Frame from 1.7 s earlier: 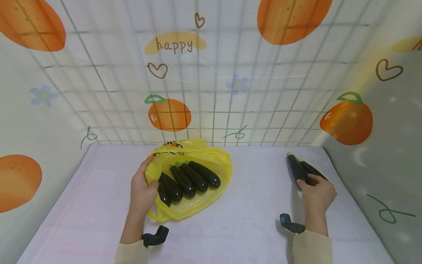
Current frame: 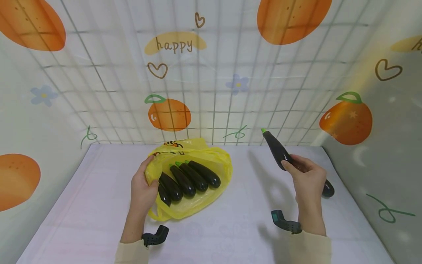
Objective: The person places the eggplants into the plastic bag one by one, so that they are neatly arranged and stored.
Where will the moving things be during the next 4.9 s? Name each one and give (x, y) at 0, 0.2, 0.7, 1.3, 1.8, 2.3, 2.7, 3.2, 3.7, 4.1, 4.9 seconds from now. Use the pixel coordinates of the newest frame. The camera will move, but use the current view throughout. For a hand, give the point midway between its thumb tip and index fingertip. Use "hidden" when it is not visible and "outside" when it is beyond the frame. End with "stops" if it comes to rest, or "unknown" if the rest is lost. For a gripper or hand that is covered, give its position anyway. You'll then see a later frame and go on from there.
dark purple eggplant with green stem: (277, 150) (271, 147) (255, 145) (232, 146) (208, 155) (188, 167) (181, 172) (180, 174) (187, 170) (182, 178) (178, 180)
right hand: (297, 157) (291, 155) (276, 154) (256, 156) (233, 163) (215, 173) (209, 177) (208, 178) (213, 176) (206, 181) (200, 185)

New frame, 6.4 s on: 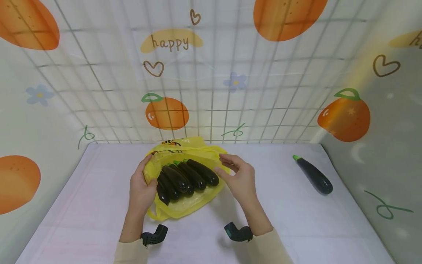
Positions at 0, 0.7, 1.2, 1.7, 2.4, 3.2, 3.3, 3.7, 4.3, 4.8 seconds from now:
right hand: (231, 161) (278, 150) (301, 151) (321, 155) (336, 167) (336, 178) (335, 179) (334, 180) (331, 178) (329, 176)

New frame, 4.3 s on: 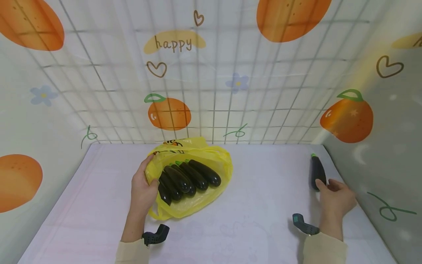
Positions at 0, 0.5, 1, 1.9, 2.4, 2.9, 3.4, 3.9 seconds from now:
dark purple eggplant with green stem: (318, 173) (320, 172) (316, 163) (297, 143) (286, 139) (274, 137) (251, 140) (225, 146)
right hand: (333, 179) (332, 177) (330, 168) (315, 150) (305, 148) (293, 147) (272, 150) (250, 156)

